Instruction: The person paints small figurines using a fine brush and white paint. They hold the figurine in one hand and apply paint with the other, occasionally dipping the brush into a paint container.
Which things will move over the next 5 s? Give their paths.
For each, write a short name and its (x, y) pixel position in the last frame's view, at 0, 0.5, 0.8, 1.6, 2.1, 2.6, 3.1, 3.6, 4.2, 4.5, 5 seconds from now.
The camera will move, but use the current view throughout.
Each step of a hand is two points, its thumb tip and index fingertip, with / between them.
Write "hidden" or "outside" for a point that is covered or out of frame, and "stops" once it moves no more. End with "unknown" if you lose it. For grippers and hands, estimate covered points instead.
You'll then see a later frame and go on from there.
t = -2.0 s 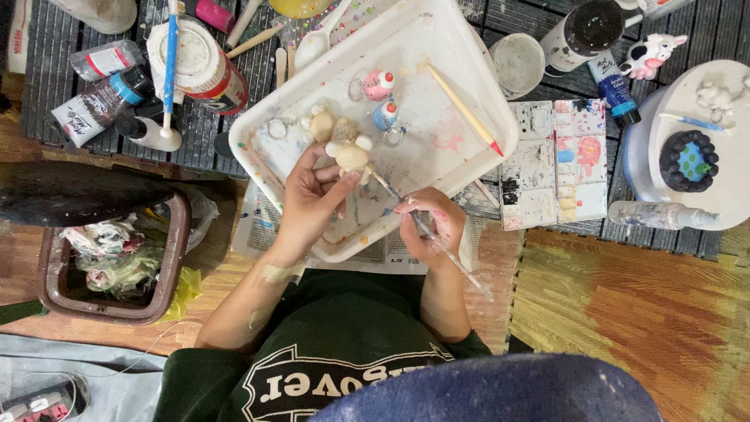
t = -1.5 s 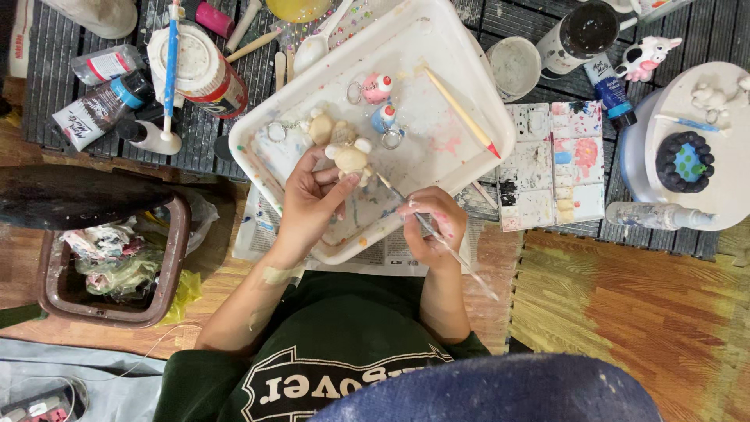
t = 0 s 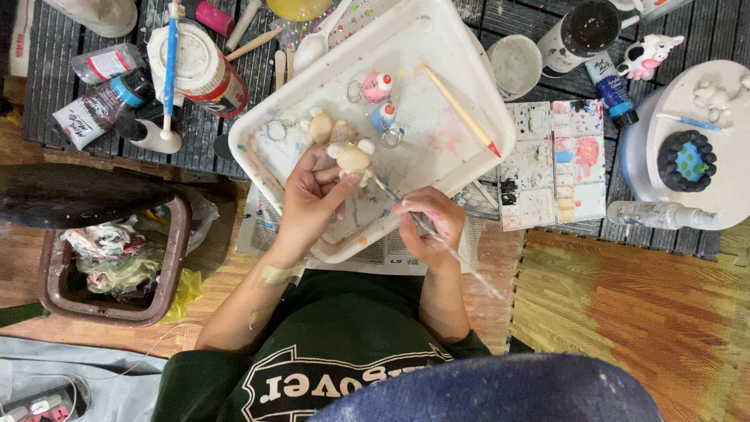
cream bear figurine keychain: (352, 159) (379, 182) (380, 184) (389, 179) (387, 180) (389, 195) (372, 213) (378, 208) (386, 199) stops
fine paintbrush: (434, 234) (438, 199) (452, 199) (455, 194) (452, 200) (446, 203) (443, 225) (438, 224) (661, 259) (643, 237) (642, 246)
left hand: (355, 178)/(344, 150) (376, 204)/(356, 158) (379, 206)/(358, 158) (344, 170)/(357, 156) (379, 202)/(362, 159) (367, 205)/(370, 186) (348, 210)/(355, 203) (349, 210)/(357, 200) (366, 218)/(364, 222) (366, 219)/(363, 229) (362, 220)/(358, 233)
right hand: (402, 209)/(402, 203) (416, 167)/(417, 167) (413, 179)/(431, 170) (416, 172)/(441, 169) (409, 180)/(436, 176) (409, 190)/(433, 187) (401, 222)/(430, 222) (402, 205)/(429, 209) (637, 226)/(626, 225) (610, 214)/(608, 217) (614, 217)/(611, 221)

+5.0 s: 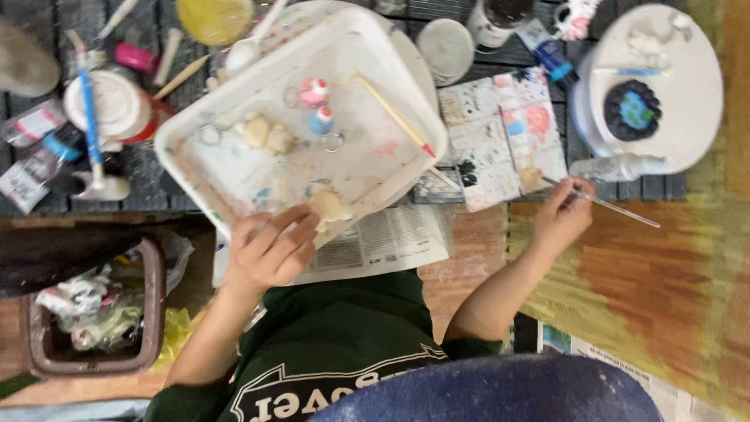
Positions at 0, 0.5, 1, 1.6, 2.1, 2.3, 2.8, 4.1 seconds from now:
cream bear figurine keychain: (326, 206) (321, 212) (321, 211) (322, 212) (321, 213) (322, 214) (324, 218) (301, 181)
fine paintbrush: (598, 200) (540, 199) (425, 154) (422, 147) (424, 150) (420, 147) (425, 160) (409, 204)
left hand: (309, 230)/(306, 244) (301, 234)/(293, 249) (300, 233)/(290, 252) (297, 238)/(288, 254) (295, 237)/(286, 255) (293, 238)/(286, 255) (301, 241)/(288, 255) (305, 199)/(260, 198)
right hand: (566, 178)/(565, 182) (509, 179)/(506, 183) (387, 170)/(385, 170) (384, 165)/(381, 165) (384, 168)/(381, 167) (378, 166)/(376, 165) (397, 160)/(392, 161) (347, 187)/(359, 175)

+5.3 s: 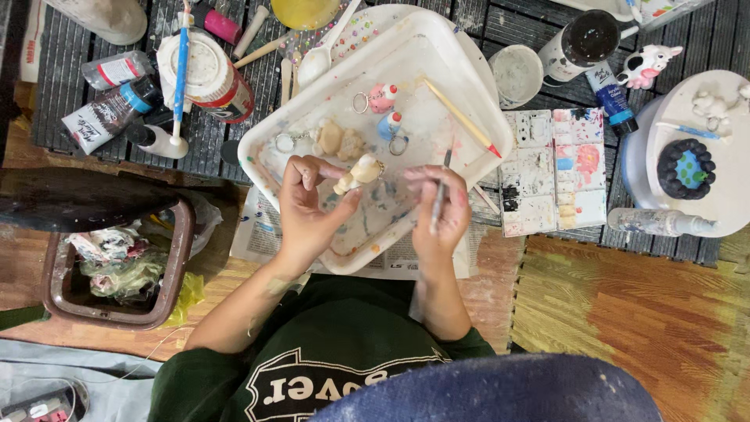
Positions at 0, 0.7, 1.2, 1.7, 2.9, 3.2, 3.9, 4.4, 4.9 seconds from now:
fine paintbrush: (439, 202) (443, 243) (450, 247) (458, 253) (454, 260) (454, 258) (448, 260) stops
left hand: (357, 194)/(317, 184) (359, 198)/(320, 188) (360, 198)/(321, 192) (363, 197)/(324, 191) (367, 202)/(334, 201) stops
right hand: (422, 185)/(426, 172) (393, 213)/(397, 206) (400, 215)/(402, 208) (409, 221)/(406, 214) (403, 227)/(401, 218) (404, 225)/(400, 218) (401, 228)/(397, 223) (405, 224)/(401, 219) (401, 230)/(396, 226)

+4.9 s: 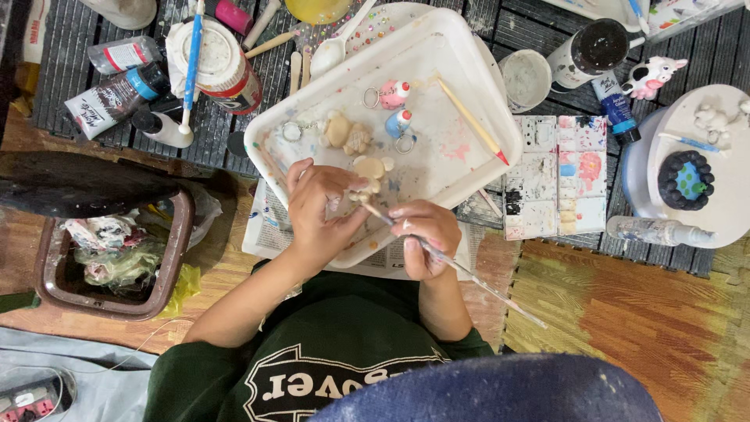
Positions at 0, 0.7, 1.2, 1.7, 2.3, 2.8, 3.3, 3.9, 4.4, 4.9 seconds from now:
cream bear figurine keychain: (369, 172) (369, 172) (376, 173) (385, 193) (357, 180) (351, 181) (354, 180) (370, 183) (378, 189) (391, 195)
fine paintbrush: (452, 264) (507, 237) (427, 223) (438, 203) (435, 206) (426, 206) (432, 204) (435, 211) (417, 210) (443, 212)
left hand: (370, 199)/(339, 202) (369, 194)/(337, 198) (362, 188)/(330, 175) (370, 200)/(354, 183) (340, 179)/(365, 185) (336, 181)/(365, 182) (339, 178)/(367, 179) (351, 184)/(376, 173) (362, 193)/(382, 184) (379, 208)/(356, 189)
right hand: (407, 230)/(402, 226) (471, 206)/(462, 202) (395, 190)/(425, 188) (411, 176)/(436, 174) (400, 177)/(431, 177) (394, 180)/(417, 177) (408, 170)/(422, 168) (420, 166)/(428, 163) (394, 186)/(404, 173) (424, 167)/(440, 165)

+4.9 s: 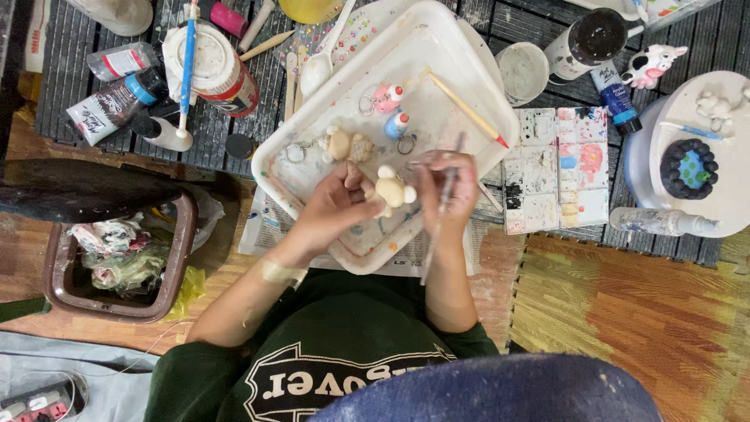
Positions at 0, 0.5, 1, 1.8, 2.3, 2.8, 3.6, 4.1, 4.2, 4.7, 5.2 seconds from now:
fine paintbrush: (442, 209) (471, 207) (468, 207) (470, 246) (482, 238) (471, 241) (475, 244) (478, 239) (481, 237) (483, 246) (473, 243)
left hand: (378, 205)/(354, 187) (388, 218)/(357, 196) (385, 217)/(363, 197) (378, 213)/(352, 205) (378, 212)/(360, 202) (378, 217)/(360, 205) (378, 215)/(351, 212) (380, 216)/(348, 212) (379, 214)/(346, 211) (376, 212)/(351, 211) (374, 216)/(347, 219)
right hand: (422, 163)/(438, 161) (447, 165)/(470, 167) (444, 166)/(467, 164) (445, 229)/(447, 222) (456, 217)/(456, 213) (442, 222)/(442, 217) (450, 229)/(453, 221) (450, 221)/(450, 212) (453, 217)/(452, 210) (459, 228)/(457, 224) (444, 225)/(446, 217)

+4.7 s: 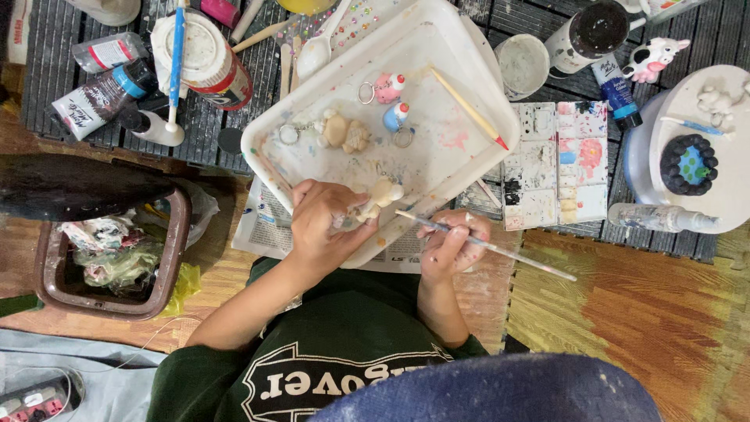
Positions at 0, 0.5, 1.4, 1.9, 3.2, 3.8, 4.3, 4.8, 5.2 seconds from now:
cream bear figurine keychain: (380, 197) (379, 196) (371, 196) (371, 196) (362, 218) (356, 223) (357, 226) (360, 224) (333, 168)
fine paintbrush: (484, 245) (474, 242) (471, 239) (506, 225) (442, 222) (434, 244) (430, 244) (434, 242) (426, 225)
left hand: (376, 211)/(351, 210) (374, 214)/(346, 218) (364, 214)/(327, 198) (363, 212)/(324, 196) (329, 261)/(316, 264) (325, 252)/(313, 269) (331, 241)/(318, 270) (325, 256)/(312, 265) (324, 192)/(287, 181)
right hand: (461, 227)/(458, 222) (445, 223)/(447, 215) (448, 227)/(450, 217) (479, 202)/(478, 197) (415, 209)/(418, 203) (387, 233)/(416, 223) (384, 237)/(409, 224) (389, 230)/(414, 223) (383, 207)/(402, 197)

